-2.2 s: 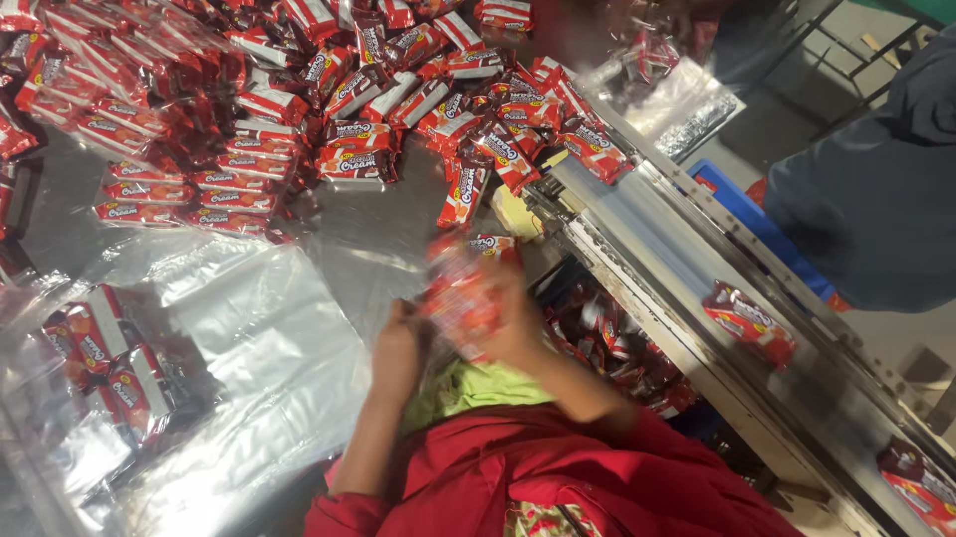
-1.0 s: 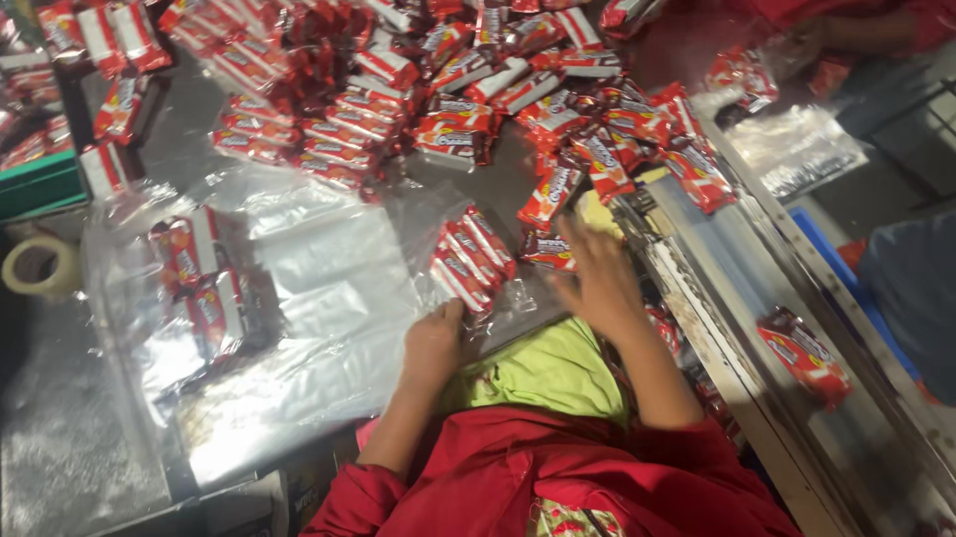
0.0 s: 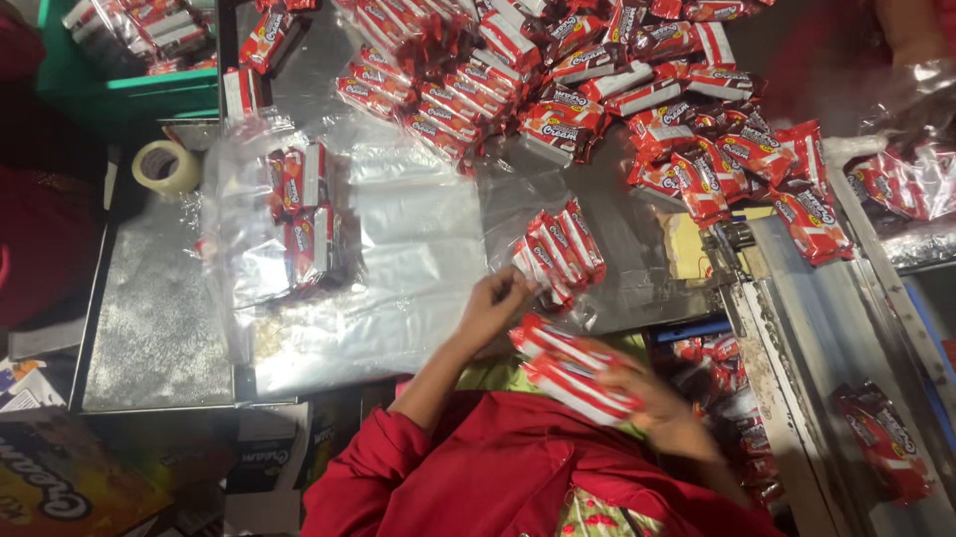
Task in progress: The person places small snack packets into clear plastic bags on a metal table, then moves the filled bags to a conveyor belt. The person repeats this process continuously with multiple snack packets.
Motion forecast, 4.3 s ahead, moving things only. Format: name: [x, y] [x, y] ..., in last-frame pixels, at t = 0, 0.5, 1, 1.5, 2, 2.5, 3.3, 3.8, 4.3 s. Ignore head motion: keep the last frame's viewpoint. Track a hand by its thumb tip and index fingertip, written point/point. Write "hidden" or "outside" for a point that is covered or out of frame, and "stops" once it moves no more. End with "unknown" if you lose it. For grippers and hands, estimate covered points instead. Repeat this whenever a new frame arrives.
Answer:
clear plastic bag: [550, 261] [540, 257] [523, 239] [519, 232] [520, 237] [507, 241] [533, 237] [538, 225] [539, 231]
bunch of red snack packets: [559, 251] [550, 232] [530, 213] [526, 210] [527, 211] [518, 215] [525, 199] [541, 186] [537, 187]
bunch of red snack packets: [575, 373] [516, 281] [475, 238] [472, 240] [476, 236] [469, 229] [480, 234] [487, 215] [492, 220]
bunch of red snack packets: hidden hidden [708, 164] [646, 152] [637, 158] [635, 263] [566, 262] [577, 261] [581, 250]
bunch of red snack packets: hidden hidden hidden hidden hidden hidden hidden [842, 277] [564, 325]
left hand: [534, 291]/[524, 302] [567, 351]/[572, 341] [516, 292]/[521, 276] [526, 282]/[520, 273] [527, 288]/[521, 278] [510, 268]/[508, 274] [566, 314]/[537, 284] [559, 304]/[540, 277] [536, 286]/[533, 288]
right hand: [608, 369]/[583, 340] [523, 329]/[566, 273] [694, 182]/[741, 149] [628, 128]/[689, 74] [625, 199]/[669, 114] [635, 281]/[659, 231] [575, 301]/[588, 276] [793, 286]/[855, 245] [571, 323]/[576, 298]

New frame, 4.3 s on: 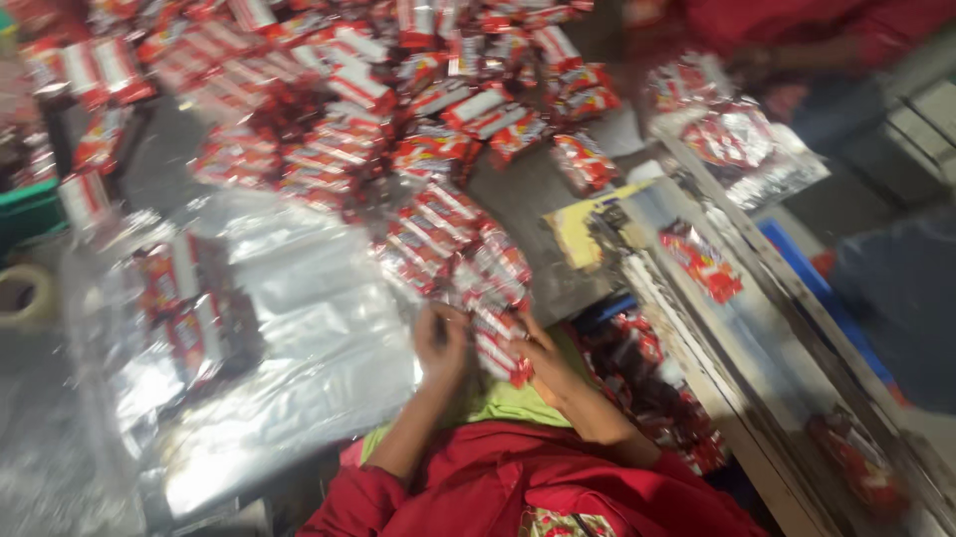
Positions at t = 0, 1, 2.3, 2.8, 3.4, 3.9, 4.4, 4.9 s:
clear plastic bag: [451, 261] [300, 162] [328, 159] stops
clear plastic bag: hidden hidden [421, 317] [429, 339] [436, 279] [441, 277] [427, 270] [474, 270]
bunch of red snack packets: [438, 221] [305, 144] hidden hidden hidden hidden hidden hidden
bunch of red snack packets: [408, 261] [296, 189] hidden hidden hidden hidden hidden hidden
bunch of red snack packets: hidden hidden [696, 258] [461, 242] [503, 343] [504, 354] [459, 328] [482, 280]
left hand: [463, 315]/[461, 317] [453, 362]/[441, 338] [401, 414]/[410, 385] [392, 429]/[397, 411] [470, 323]/[459, 314] [494, 345]/[496, 332] [424, 295]/[431, 287] [453, 331]/[445, 324]
right hand: [506, 340]/[507, 313] [315, 151]/[302, 141] [686, 299]/[741, 231] [471, 278]/[476, 222] [500, 372]/[549, 311] [495, 378]/[541, 337] [480, 357]/[460, 320] [497, 300]/[502, 288]

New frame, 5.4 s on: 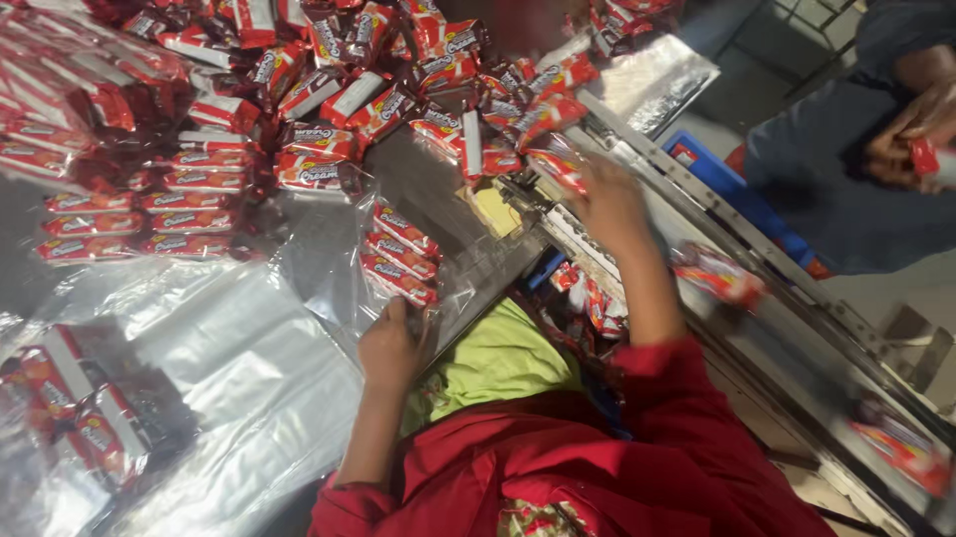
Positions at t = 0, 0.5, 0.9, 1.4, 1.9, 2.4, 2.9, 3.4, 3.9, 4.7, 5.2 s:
clear plastic bag: [396, 261] [397, 252] [420, 247] [400, 263] [405, 251] [386, 248] [400, 243] [406, 237] [402, 241] [405, 247] [388, 247]
bunch of red snack packets: [400, 257] [405, 253] [413, 201] [396, 218] [405, 210] [387, 212] [385, 202] [388, 192] [381, 197] [387, 204] [355, 198]
bunch of red snack packets: [560, 167] [521, 301] [387, 261] [362, 265] [368, 257] [351, 254] [365, 250] [362, 237] [356, 243] [358, 247] [324, 242]
bunch of red snack packets: hidden hidden hidden [535, 122] [588, 148] [458, 301] [442, 255] [457, 252] [455, 254] [454, 267] [426, 255]
bunch of red snack packets: hidden hidden hidden hidden hidden hidden hidden [585, 160] [684, 180] [477, 357] [429, 317]
left hand: [435, 319]/[406, 310] [397, 298]/[402, 302] [467, 343]/[461, 342] [422, 310]/[413, 305] [412, 297]/[408, 295] [398, 291]/[402, 289] [457, 308]/[427, 297] [438, 321]/[406, 277] [443, 317]/[412, 278] [424, 308]/[417, 310] [409, 336]/[396, 320]
right hand: [570, 194]/[578, 142] [537, 301]/[516, 272] [417, 325]/[415, 273] [541, 144]/[544, 87] [589, 204]/[610, 119] [486, 314]/[469, 271] [454, 281]/[475, 247] [588, 179]/[604, 127] [660, 190]/[688, 170] [484, 365]/[467, 318] [445, 343]/[461, 285]

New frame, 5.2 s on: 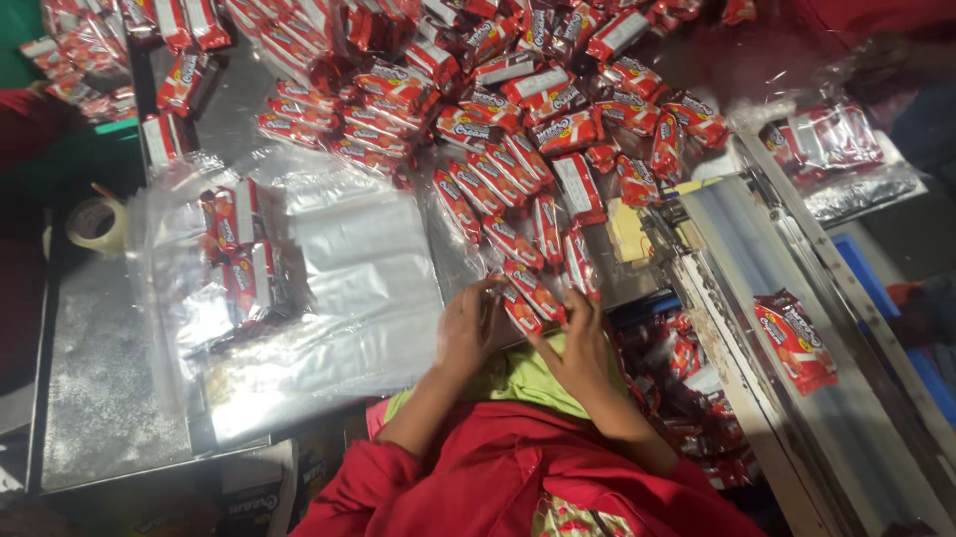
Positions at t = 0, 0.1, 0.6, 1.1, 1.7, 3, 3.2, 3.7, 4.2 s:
clear plastic bag: [515, 224] [515, 231] [498, 227] [498, 238] [482, 223] [371, 130] stops
clear plastic bag: hidden hidden hidden hidden hidden [378, 309] [368, 306] [378, 323] [454, 275]
bunch of red snack packets: [508, 170] [511, 172] [494, 178] [494, 185] [482, 178] hidden hidden hidden hidden
bunch of red snack packets: [466, 198] [465, 202] [445, 204] [444, 205] [435, 202] hidden hidden hidden hidden
bunch of red snack packets: [547, 243] [545, 249] [532, 247] [536, 265] [514, 237] hidden hidden hidden hidden
bunch of red snack packets: [527, 298] [526, 305] [482, 276] [471, 270] [469, 267] hidden hidden hidden hidden
bunch of red snack packets: hidden hidden hidden hidden [449, 132] [398, 89] [456, 138] [446, 131] [523, 260]
left hand: [503, 308]/[500, 289] [507, 319]/[505, 298] [519, 319]/[491, 269] [516, 305]/[492, 251] [545, 306]/[571, 280] [373, 370]/[351, 361] [368, 375]/[356, 345] [393, 329]/[366, 339] [467, 303]/[467, 290]
right hand: [530, 328]/[568, 282] [536, 341]/[557, 294] [532, 291]/[534, 266] [527, 298]/[536, 295] [561, 291]/[573, 266] [396, 110]/[385, 69] [456, 153]/[446, 110] [453, 165]/[446, 96] [510, 299]/[545, 237]

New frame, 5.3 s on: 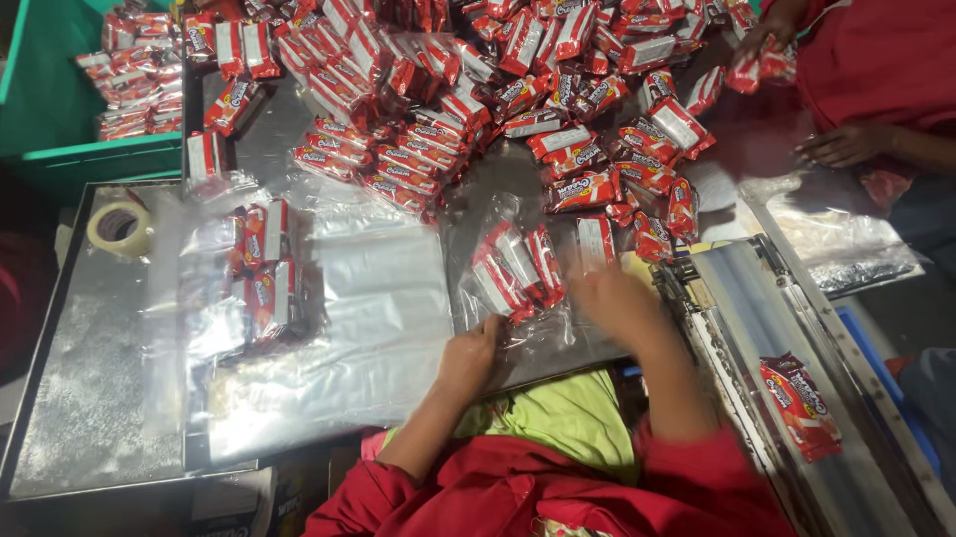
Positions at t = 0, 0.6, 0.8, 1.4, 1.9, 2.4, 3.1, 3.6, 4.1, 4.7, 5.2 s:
clear plastic bag: [511, 268] [521, 272] [518, 258] [505, 265] [502, 270] [507, 252] [518, 264] [519, 261] [505, 261] [557, 173] [413, 152]
bunch of red snack packets: [517, 272] [521, 269] [520, 266] [508, 235] [509, 240] [512, 222] [514, 220] [515, 222] [491, 219] [481, 140] [414, 144]
bunch of red snack packets: [595, 243] [599, 290] [532, 365] [469, 269] [470, 275] [477, 247] [485, 258] [489, 261] [464, 263] [463, 161] [387, 184]
bunch of red snack packets: hidden [612, 196] [612, 196] [629, 193] [651, 156] [626, 325] [555, 286] [564, 283] [543, 274] [567, 178] hidden
red snack packet: hidden hidden hidden hidden hidden hidden [760, 307] [744, 263] [521, 306] [575, 200] hidden
left hand: [505, 344]/[493, 322] [510, 320]/[495, 320] [498, 313]/[496, 314] [513, 332]/[509, 322] [521, 330]/[513, 324] [495, 289]/[496, 294] [546, 329]/[527, 310] [543, 330]/[527, 316] [537, 349]/[536, 340] [410, 382]/[407, 359] [427, 372]/[408, 351]
right hand: [567, 297]/[555, 273] [599, 320]/[605, 274] [553, 364]/[538, 336] [613, 228]/[671, 200] [638, 185]/[675, 139] [648, 340]/[639, 279] [576, 355]/[564, 341] [721, 293]/[758, 242] [550, 328]/[560, 307] [565, 109]/[556, 111] [454, 121]/[440, 133]

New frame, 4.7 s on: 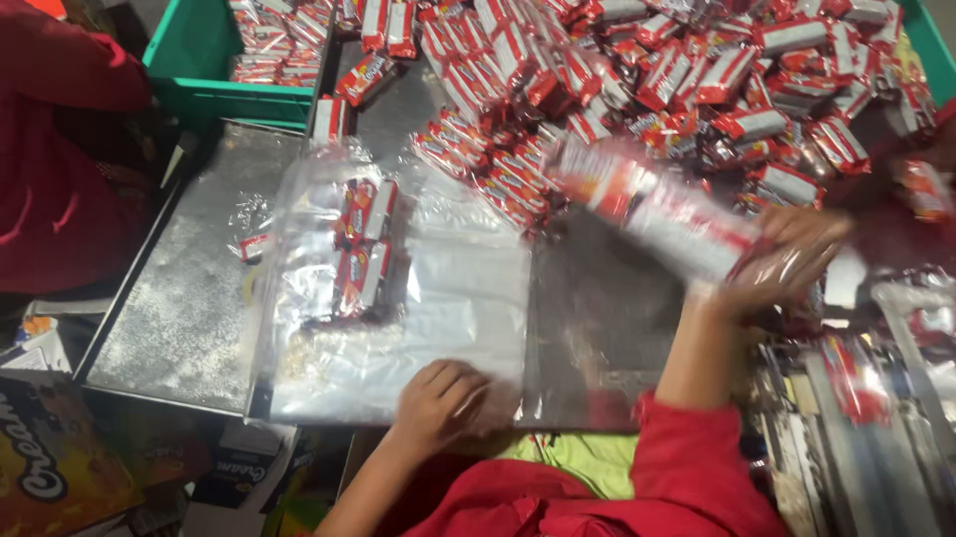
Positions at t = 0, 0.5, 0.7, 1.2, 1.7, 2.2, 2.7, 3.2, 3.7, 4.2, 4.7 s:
clear plastic bag: [680, 224] [540, 167] [570, 180] stops
clear plastic bag: hidden [484, 348] [539, 315] [545, 316] [594, 329] [591, 334] [622, 334] [636, 331] [646, 334] [631, 347] [622, 315]
bunch of red snack packets: [612, 172] [546, 160] hidden hidden hidden hidden hidden hidden hidden hidden hidden
bunch of red snack packets: [595, 191] [517, 197] hidden hidden hidden hidden hidden hidden hidden hidden hidden
bunch of red snack packets: hidden hidden hidden [877, 408] [949, 476] [591, 376] [623, 356] [644, 339] [653, 343] [656, 310] [632, 280]
bunch of red snack packets: hidden hidden hidden hidden hidden hidden hidden [861, 331] [908, 418] [605, 345] [581, 298]
left hand: [487, 397]/[493, 375] [497, 388]/[484, 362] [509, 378]/[524, 350] [534, 348]/[525, 353] [580, 380]/[589, 370] [593, 345]/[598, 334] [600, 396]/[593, 381] [616, 398]/[605, 380] [626, 394]/[610, 380] [626, 436]/[624, 435] [622, 389]/[621, 379]
right hand: [717, 164]/[704, 162] [599, 150]/[577, 157] [654, 349]/[635, 349] [874, 439]/[910, 402] [900, 491]/outside [601, 418]/[602, 385] [627, 374]/[635, 360] [844, 367]/[893, 337] [875, 446]/[948, 411] [618, 392]/[622, 367] [866, 451]/[926, 431]

